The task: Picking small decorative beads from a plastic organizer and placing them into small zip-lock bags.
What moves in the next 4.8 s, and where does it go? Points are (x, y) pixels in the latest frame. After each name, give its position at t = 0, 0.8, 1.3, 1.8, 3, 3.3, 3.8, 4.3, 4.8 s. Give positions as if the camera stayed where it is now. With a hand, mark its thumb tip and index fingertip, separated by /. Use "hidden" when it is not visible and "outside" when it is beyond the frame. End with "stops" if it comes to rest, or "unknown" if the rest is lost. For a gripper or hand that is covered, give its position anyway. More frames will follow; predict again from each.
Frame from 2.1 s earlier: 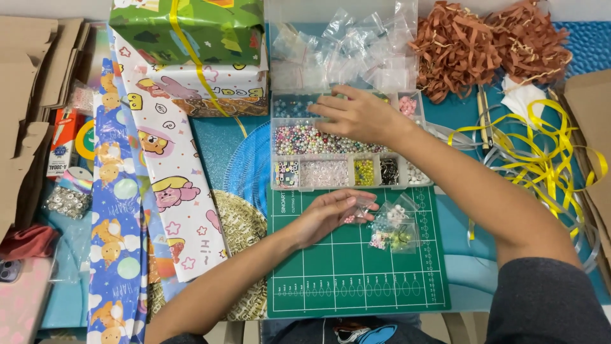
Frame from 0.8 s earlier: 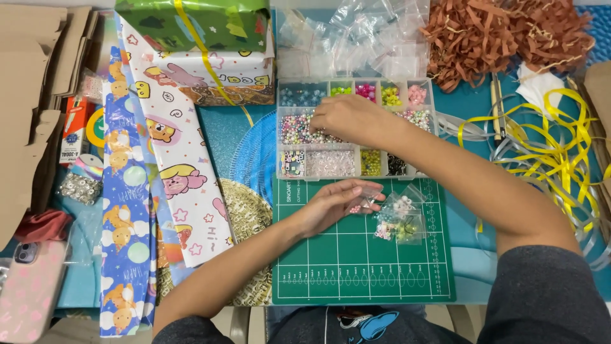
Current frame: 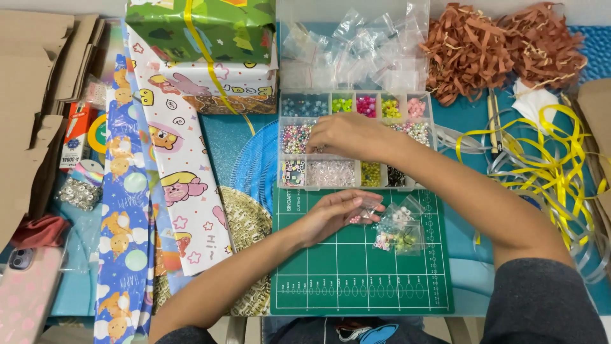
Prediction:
right hand: (327, 151)/(308, 151) (317, 154)/(311, 150) (315, 152)/(310, 148) (362, 168)/(352, 158) (380, 189)/(372, 188) (380, 186)/(373, 186) (293, 131)/(297, 131) (296, 136)/(307, 135) (319, 134)/(318, 134)

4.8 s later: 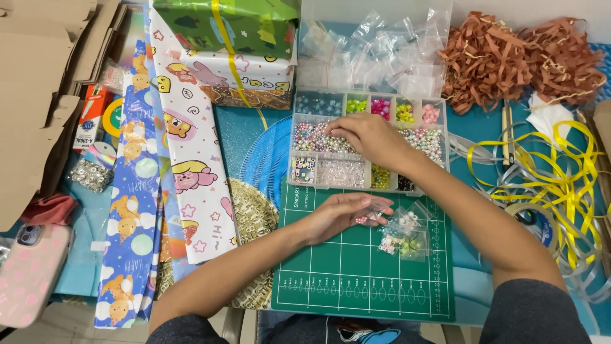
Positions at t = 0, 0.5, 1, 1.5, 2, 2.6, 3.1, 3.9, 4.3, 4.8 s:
right hand: (332, 133)/(330, 133) (349, 135)/(337, 131) (366, 133)/(357, 132) (382, 199)/(368, 190) (354, 155)/(348, 144) (304, 130)/(304, 132) (315, 133)/(313, 135) (351, 138)/(344, 132) (368, 139)/(359, 126) (383, 184)/(374, 158)

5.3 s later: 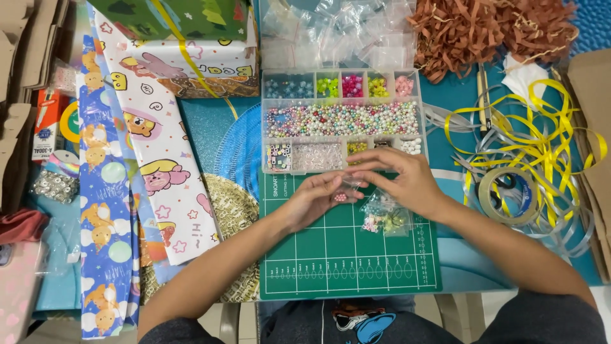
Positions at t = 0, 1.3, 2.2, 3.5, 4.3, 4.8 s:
right hand: (356, 175)/(349, 160) (329, 131)/(328, 126) (364, 129)/(370, 120) (321, 116)/(323, 112) (323, 121)/(322, 120) (299, 135)/(295, 133)

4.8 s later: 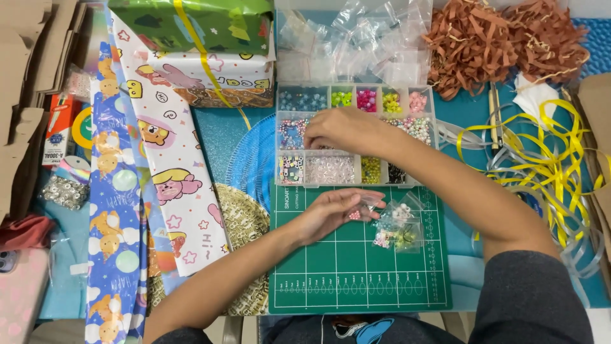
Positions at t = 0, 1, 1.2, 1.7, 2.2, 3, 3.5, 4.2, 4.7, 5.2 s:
right hand: (312, 149)/(308, 147) (340, 125)/(341, 121) (346, 122)/(344, 120) (381, 148)/(378, 139) (380, 146)/(379, 140) (388, 134)/(386, 127) (386, 170)/(383, 162) (382, 198)/(376, 191) (387, 194)/(377, 187) (386, 197)/(383, 180)

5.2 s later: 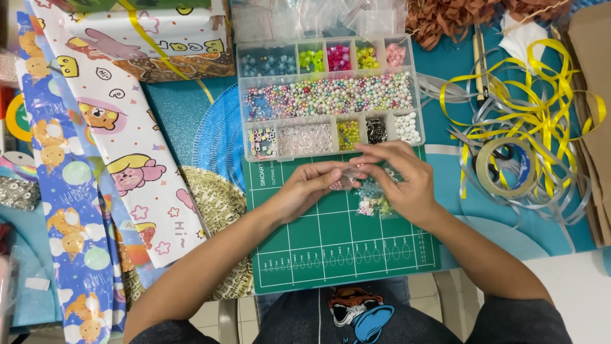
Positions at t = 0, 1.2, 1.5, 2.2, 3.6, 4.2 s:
right hand: (363, 165)/(358, 146) (359, 167)/(356, 147) (358, 168)/(353, 151) (303, 107)/(285, 101) (262, 121)/(250, 122) (274, 104)/(267, 98)

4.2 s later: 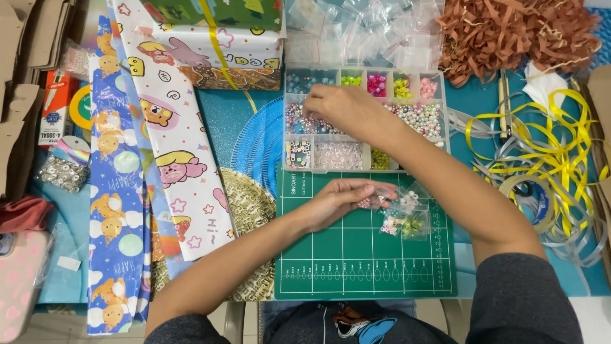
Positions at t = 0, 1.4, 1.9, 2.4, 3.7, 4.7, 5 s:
left hand: (374, 185)/(394, 186) (373, 185)/(394, 186) (374, 184)/(394, 186) (371, 182)/(392, 183) (364, 176)/(383, 177) (366, 176)/(388, 178) (366, 177)/(388, 180)
right hand: (316, 119)/(310, 113) (313, 111)/(311, 108) (324, 128)/(317, 123) (323, 117)/(320, 115) (387, 171)/(386, 158) (313, 120)/(311, 121) (295, 132)/(288, 130)

